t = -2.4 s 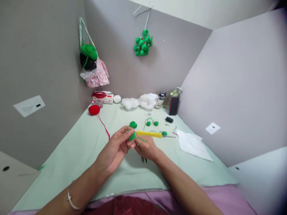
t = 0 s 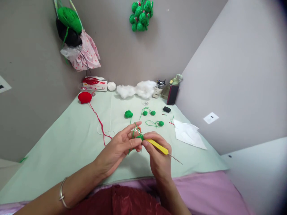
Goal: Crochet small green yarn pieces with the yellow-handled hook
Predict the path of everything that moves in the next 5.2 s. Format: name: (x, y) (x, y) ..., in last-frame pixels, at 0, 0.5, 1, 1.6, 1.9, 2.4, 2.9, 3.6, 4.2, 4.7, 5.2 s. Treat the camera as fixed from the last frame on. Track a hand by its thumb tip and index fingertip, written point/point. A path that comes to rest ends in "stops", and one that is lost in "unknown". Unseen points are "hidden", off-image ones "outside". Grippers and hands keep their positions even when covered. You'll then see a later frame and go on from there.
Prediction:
yellow-handled crochet hook: (157, 146) (157, 149) (162, 146) (161, 142) (166, 144) (164, 162) (171, 151) (173, 163) (164, 179) (166, 177) (158, 189)
small green crochet piece: (140, 138) (140, 142) (142, 144) (141, 141) (140, 145) (142, 145) (142, 147) (141, 146) (141, 145) (142, 146) (143, 147)
left hand: (144, 137)/(143, 123) (141, 137)/(143, 127) (142, 144)/(136, 122) (140, 138)/(140, 127) (140, 137)/(141, 128) (145, 147)/(143, 130) (141, 140)/(143, 132) (140, 140)/(139, 128) (142, 144)/(137, 127) (142, 143)/(138, 126) (143, 145)/(139, 127)
right hand: (142, 140)/(144, 139) (144, 143)/(142, 140) (150, 141)/(145, 139) (154, 139)/(149, 140) (158, 141)/(150, 144) (150, 151)/(144, 149) (162, 148)/(153, 149) (156, 154)/(149, 153) (149, 161)/(143, 155) (151, 159)/(144, 155) (144, 162)/(139, 157)

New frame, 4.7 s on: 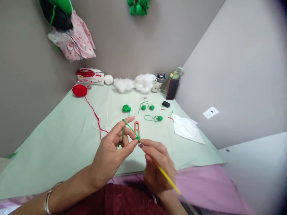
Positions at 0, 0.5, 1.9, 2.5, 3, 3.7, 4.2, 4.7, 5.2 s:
yellow-handled crochet hook: (165, 174) (155, 187) (176, 152) (174, 161) (152, 182) (176, 158) (171, 150) (171, 144) (170, 148)
small green crochet piece: (139, 140) (140, 142) (140, 145) (137, 143) (142, 146) (139, 146) (141, 147) (140, 151) (142, 144)
left hand: (139, 137)/(135, 119) (140, 140)/(136, 121) (142, 143)/(140, 123) (135, 143)/(137, 125) (144, 144)/(139, 122) (141, 144)/(138, 121) (143, 144)/(142, 124) (146, 149)/(146, 126) (147, 141)/(141, 120)
right hand: (148, 155)/(141, 150) (140, 158)/(136, 152) (162, 148)/(155, 148) (157, 153)/(151, 150) (144, 159)/(141, 153) (160, 151)/(154, 150) (156, 146)/(151, 145) (165, 141)/(159, 144) (152, 143)/(145, 140)

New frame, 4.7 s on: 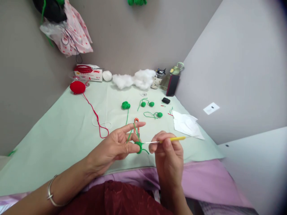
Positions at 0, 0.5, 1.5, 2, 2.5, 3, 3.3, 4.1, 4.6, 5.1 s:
yellow-handled crochet hook: (171, 140) (170, 143) (167, 135) (140, 107) (135, 114) (140, 115) (143, 129) (136, 134) (137, 136) (138, 140)
small green crochet piece: (139, 148) (141, 140) (140, 135) (124, 111) (122, 117) (126, 119) (129, 125) (127, 128) (127, 126) (126, 130)
orange-handled thread snips: (137, 129) (137, 129) (137, 129) (131, 133) (129, 125) (135, 133) stops
left hand: (145, 145)/(145, 122) (147, 137)/(140, 116) (145, 127)/(142, 130) (128, 106)/(125, 110) (126, 110)/(123, 113) (129, 117)/(128, 117) (132, 122)/(129, 122) (129, 129)/(128, 125) (130, 128)/(126, 127) (128, 132)/(126, 131)
right hand: (165, 136)/(158, 140) (151, 139)/(145, 136) (151, 130)/(146, 128) (140, 129)/(138, 131) (125, 121)/(124, 123) (134, 112)/(137, 118) (135, 113)/(137, 120) (130, 114)/(134, 121) (128, 114)/(133, 121) (123, 121)/(131, 126)

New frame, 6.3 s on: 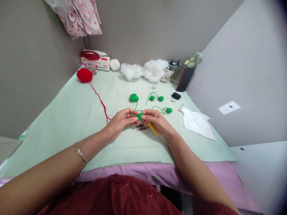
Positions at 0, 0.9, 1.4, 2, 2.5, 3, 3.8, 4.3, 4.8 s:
yellow-handled crochet hook: (152, 128) (161, 129) (168, 129) (167, 125) (162, 132) (165, 137) stops
small green crochet piece: (140, 116) (145, 108) (149, 116) (146, 115) (145, 111) (145, 115) hidden hidden (145, 115)
left hand: (141, 118)/(138, 115) (148, 109)/(142, 109) (153, 115)/(148, 115) (150, 113)/(147, 113) (151, 116)/(144, 114) (150, 116)/(142, 109) (148, 112)/(148, 117) (150, 113)/(143, 115) (148, 115)/(143, 116)
right hand: (141, 117)/(142, 118) (143, 110)/(145, 112) (153, 105)/(151, 111) (154, 106)/(151, 104) (156, 105)/(151, 104) unknown

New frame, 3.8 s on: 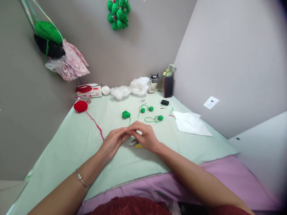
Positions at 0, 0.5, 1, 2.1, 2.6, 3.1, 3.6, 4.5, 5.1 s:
right hand: (128, 131)/(126, 134) (129, 129)/(125, 130) (130, 127)/(127, 129) (131, 130)/(129, 130) (131, 129)/(130, 129) (132, 126)/(131, 128) (131, 130)/(129, 132) stops

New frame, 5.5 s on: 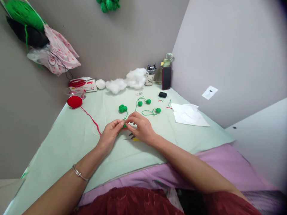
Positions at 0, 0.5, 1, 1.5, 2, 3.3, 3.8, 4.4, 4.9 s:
small green crochet piece: (125, 125) (127, 125) (125, 124) (126, 124) (127, 124) (127, 126) (123, 124) (119, 123) (121, 123)
orange-handled thread snips: (133, 136) (133, 136) (133, 136) (133, 136) (133, 136) (133, 136) (133, 136) (134, 130) (131, 124)
left hand: (127, 121)/(127, 125) (128, 122)/(127, 125) (125, 121)/(125, 124) (126, 121)/(126, 124) (126, 121)/(126, 124) (128, 124)/(126, 123) (124, 123)/(120, 120) (120, 121)/(118, 119) (123, 122)/(121, 120)
right hand: (127, 124)/(126, 125) (129, 124)/(129, 126) (132, 122)/(130, 123) (128, 122)/(128, 124) (129, 122)/(131, 124) (129, 124)/(131, 125) (134, 119)/(136, 121) (138, 130)/(135, 132) (127, 125)/(137, 131)

